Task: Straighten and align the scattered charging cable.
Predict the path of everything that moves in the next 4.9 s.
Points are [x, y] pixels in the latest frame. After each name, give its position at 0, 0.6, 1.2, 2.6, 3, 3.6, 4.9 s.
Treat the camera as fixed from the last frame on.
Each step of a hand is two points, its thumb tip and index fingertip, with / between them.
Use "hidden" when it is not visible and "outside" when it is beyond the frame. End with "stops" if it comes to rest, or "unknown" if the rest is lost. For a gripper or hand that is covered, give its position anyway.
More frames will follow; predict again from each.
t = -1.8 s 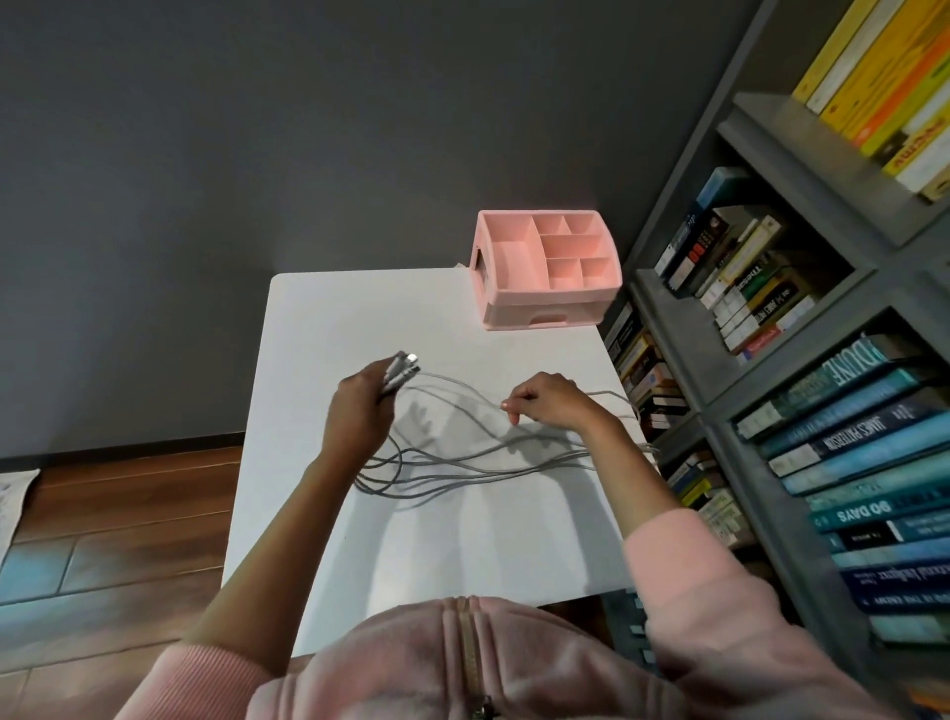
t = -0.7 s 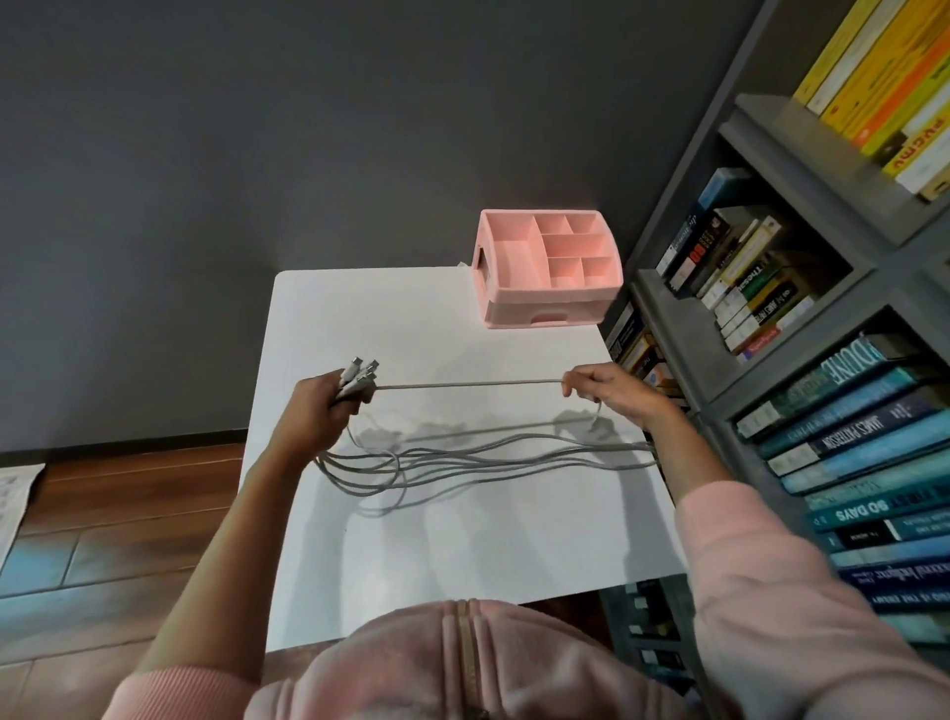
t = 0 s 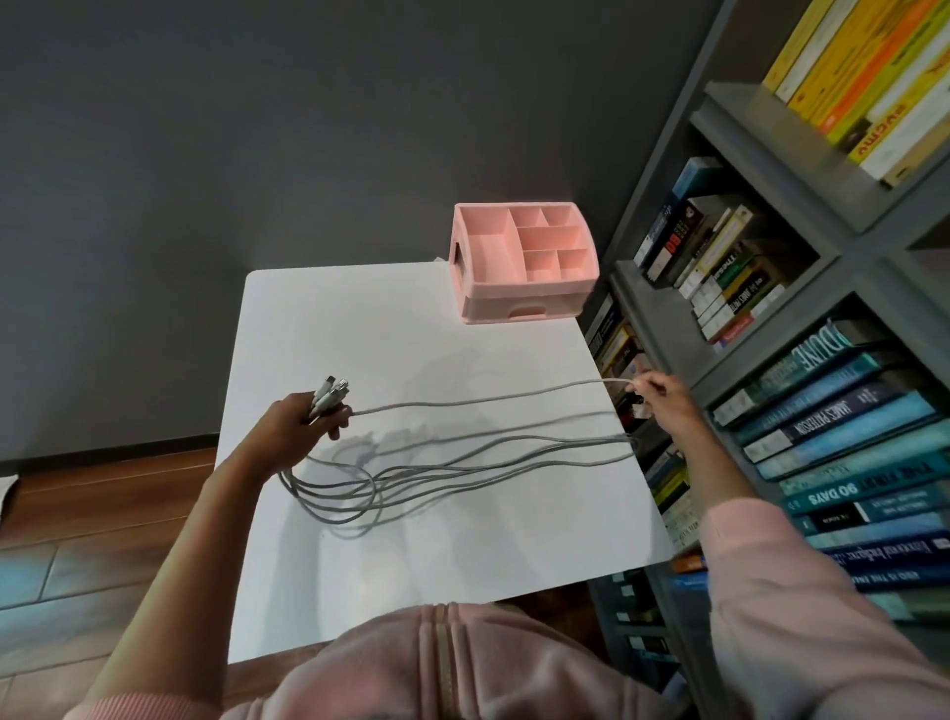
bundle of light gray charging cables: [453, 471] [470, 468] [460, 446] [427, 401] [425, 424] [459, 434] [434, 435]
left hand: [345, 413]/[342, 432] [408, 403]/[435, 404] [312, 349]/[341, 349] [230, 270]/[262, 296] [303, 250]/[292, 302] [320, 290]/[321, 349] [249, 280]/[258, 347]
right hand: [636, 381]/[626, 390] [482, 402]/[470, 410] [603, 421]/[588, 425] [518, 418]/[536, 447] [342, 402]/[346, 392] [379, 389]/[398, 418] [483, 440]/[491, 463]

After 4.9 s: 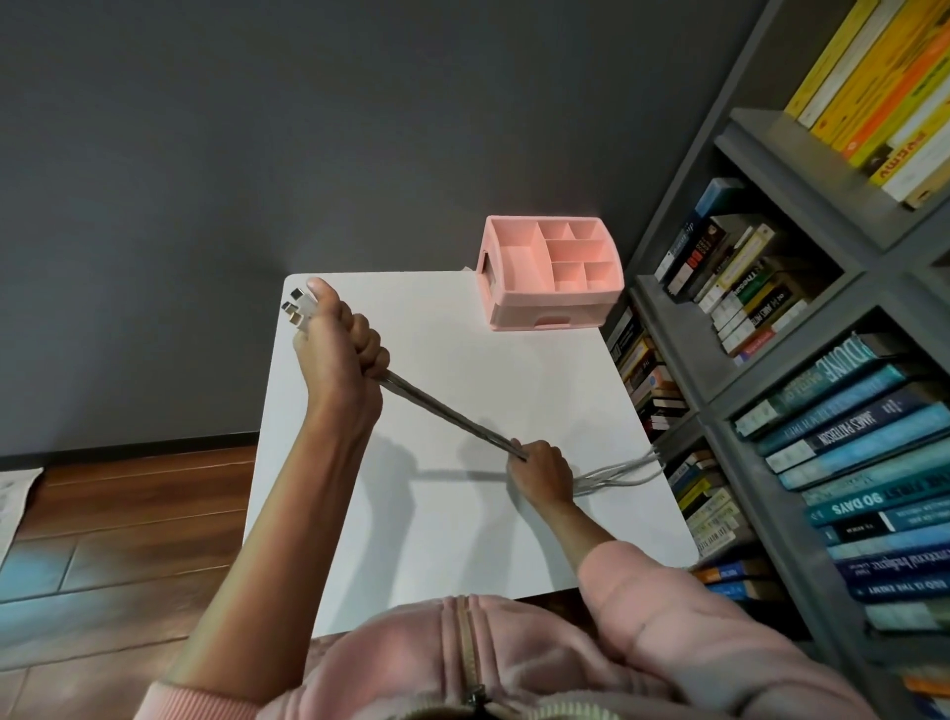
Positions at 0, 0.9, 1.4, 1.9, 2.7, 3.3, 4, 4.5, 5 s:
bundle of light gray charging cables: [475, 429] [502, 421] [525, 415] [515, 389] [455, 397] [529, 424] [577, 407] [584, 400] [516, 419]
left hand: [325, 274]/[332, 335] [500, 400]/[493, 435] [502, 388]/[481, 404] [469, 348]/[461, 378] [362, 359]/[351, 377] [529, 424]/[538, 392] [580, 389]/[552, 412] [578, 375]/[558, 398] [473, 409]/[479, 418]
right hand: [514, 440]/[520, 463] [518, 414]/[518, 420] [541, 414]/[545, 449] [571, 433]/[574, 461] [593, 441]/[593, 467] [572, 422]/[579, 443] [612, 415]/[616, 448] [643, 424]/[632, 454] [713, 418]/[691, 439]

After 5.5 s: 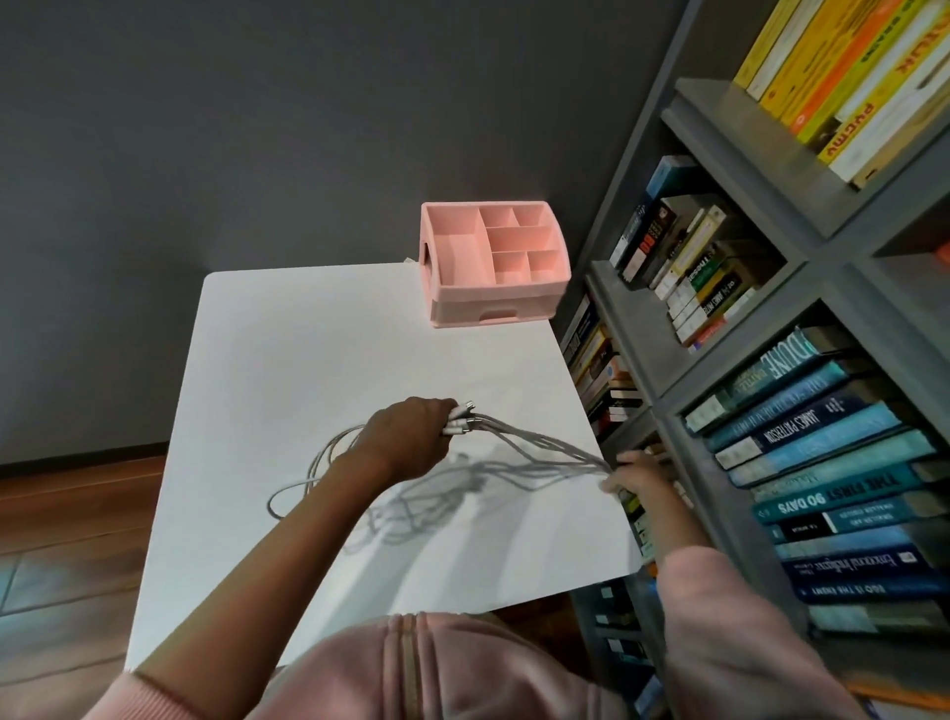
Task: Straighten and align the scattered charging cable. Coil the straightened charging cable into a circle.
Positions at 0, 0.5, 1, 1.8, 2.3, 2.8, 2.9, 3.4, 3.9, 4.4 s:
bundle of light gray charging cables: [475, 422] [449, 410] [344, 458] [312, 395] [362, 399] [366, 356] [368, 353] [388, 378] [405, 375] [416, 361]
left hand: [444, 421]/[447, 421] [414, 408]/[415, 411] [200, 219]/[263, 279] [125, 274]/[148, 342] [66, 246]/[111, 345] [91, 281]/[196, 379] [20, 293]/[200, 367] [251, 418]/[292, 423] [291, 417]/[316, 425] [284, 331]/[261, 376]
right hand: [601, 493]/[615, 470] [450, 428]/[452, 435] [405, 471]/[400, 400] [309, 384]/[343, 413] [401, 391]/[428, 424] [451, 332]/[464, 371] [455, 330]/[466, 359] [465, 331]/[475, 354] [478, 344]/[466, 341] [494, 345]/[503, 353]

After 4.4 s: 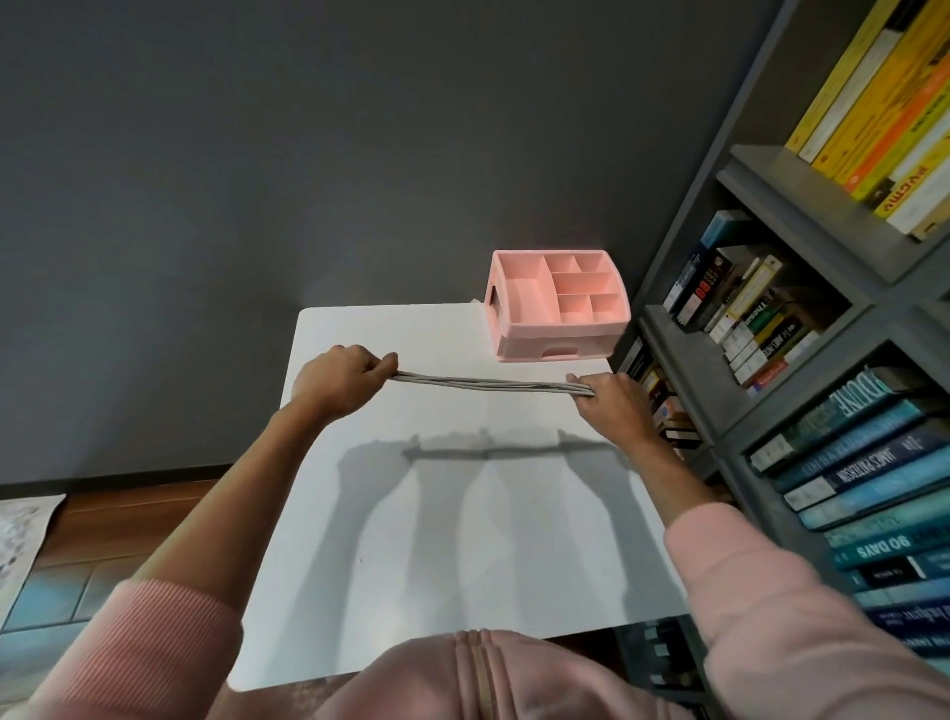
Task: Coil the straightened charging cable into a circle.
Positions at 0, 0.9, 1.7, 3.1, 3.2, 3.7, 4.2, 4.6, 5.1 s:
bundle of light gray charging cables: [502, 386] [487, 368] [479, 415] [483, 435] [484, 438] [486, 447] [481, 457] [472, 443] [471, 441]
left hand: [394, 354]/[372, 392] [364, 358]/[349, 389] [478, 399]/[473, 424] [471, 412]/[465, 418] [473, 412]/[465, 418] [473, 408]/[470, 435] [472, 391]/[461, 437] [467, 392]/[452, 399] [459, 397]/[445, 403]
right hand: [570, 375]/[575, 384] [589, 425]/[601, 438] [484, 469]/[503, 458] [475, 407]/[477, 391] [477, 414]/[475, 401] [482, 421]/[510, 423] [479, 420]/[504, 425] [478, 410]/[499, 420] [467, 397]/[483, 393]

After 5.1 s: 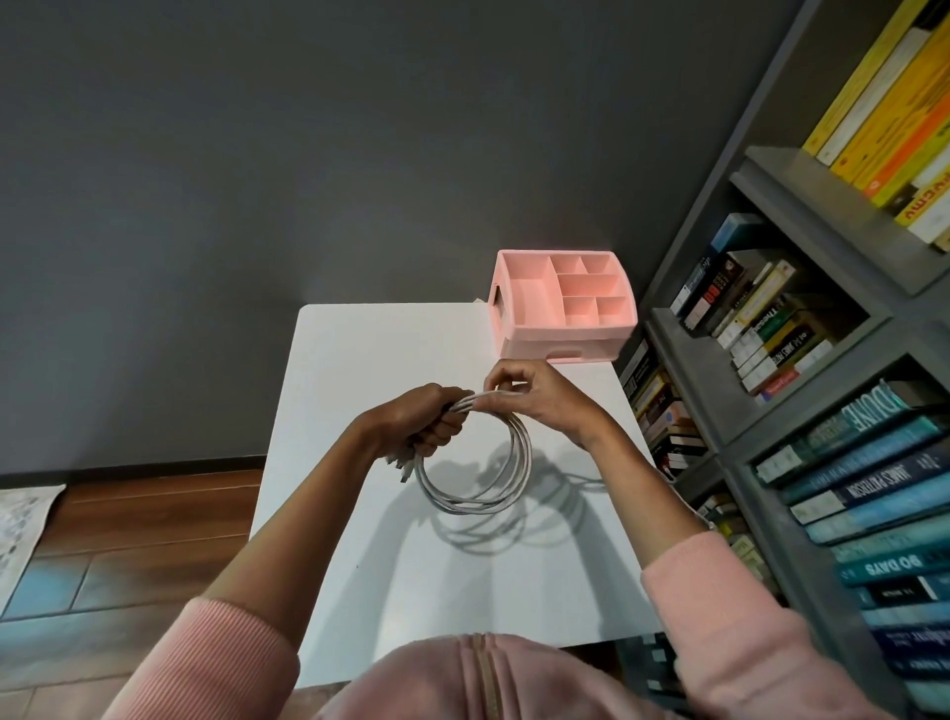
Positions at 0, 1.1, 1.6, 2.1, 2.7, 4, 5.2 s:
bundle of light gray charging cables: [472, 450] [484, 429] [487, 424] [479, 417] [496, 393] [483, 417] [459, 396]
left hand: [460, 403]/[446, 410] [485, 368]/[457, 393] [494, 360]/[459, 391] [471, 352]/[430, 383] [477, 338]/[456, 387] [479, 348]/[441, 379] [436, 340]/[420, 369]
right hand: [468, 405]/[485, 400] [484, 398]/[497, 411] [510, 391]/[517, 407] [485, 396]/[507, 420] [486, 382]/[503, 394] [463, 371]/[475, 386] [535, 390]/[535, 392]

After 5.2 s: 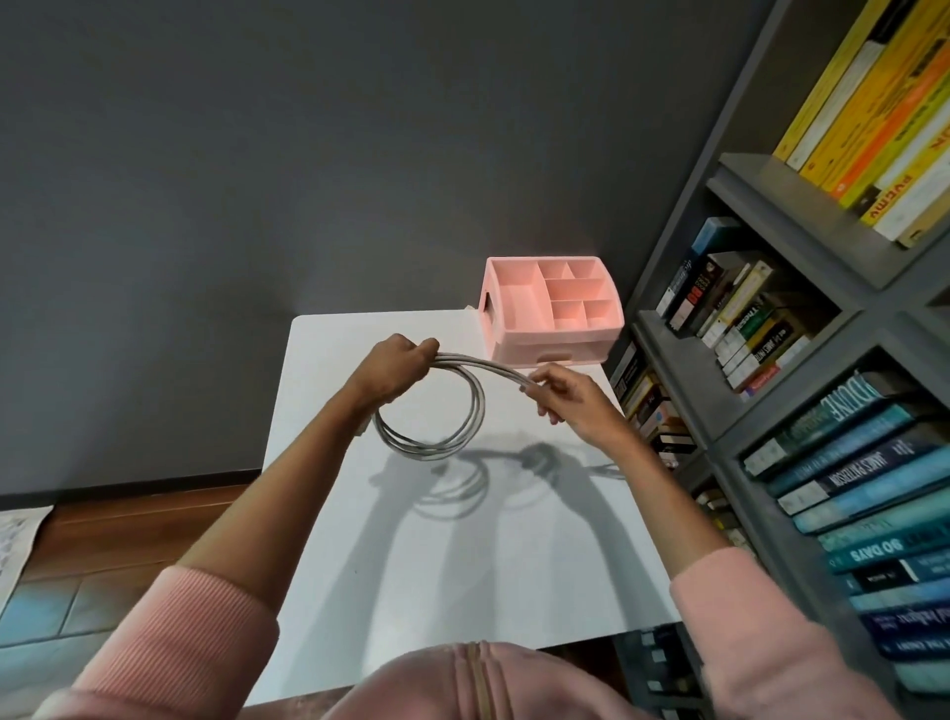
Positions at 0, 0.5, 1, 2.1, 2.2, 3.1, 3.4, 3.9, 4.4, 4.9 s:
bundle of light gray charging cables: [453, 398] [424, 392] [391, 385] [474, 403] [475, 402] [472, 416] [456, 418] [425, 414] [402, 407] [420, 395]
left hand: [429, 344]/[414, 373] [378, 343]/[366, 369] [321, 337]/[315, 360] [440, 366]/[426, 398] [442, 367]/[428, 398] [469, 358]/[419, 397] [455, 376]/[408, 409] [422, 398]/[388, 433] [377, 366]/[348, 414] [388, 313]/[367, 369]
right hand: [526, 391]/[527, 392] [578, 397]/[588, 428] [599, 418]/[627, 429] [505, 384]/[528, 396] [505, 383]/[529, 397] [465, 464]/[487, 438] [467, 452]/[477, 460] [456, 328]/[461, 354] [558, 369]/[550, 390] [519, 497]/[503, 472]

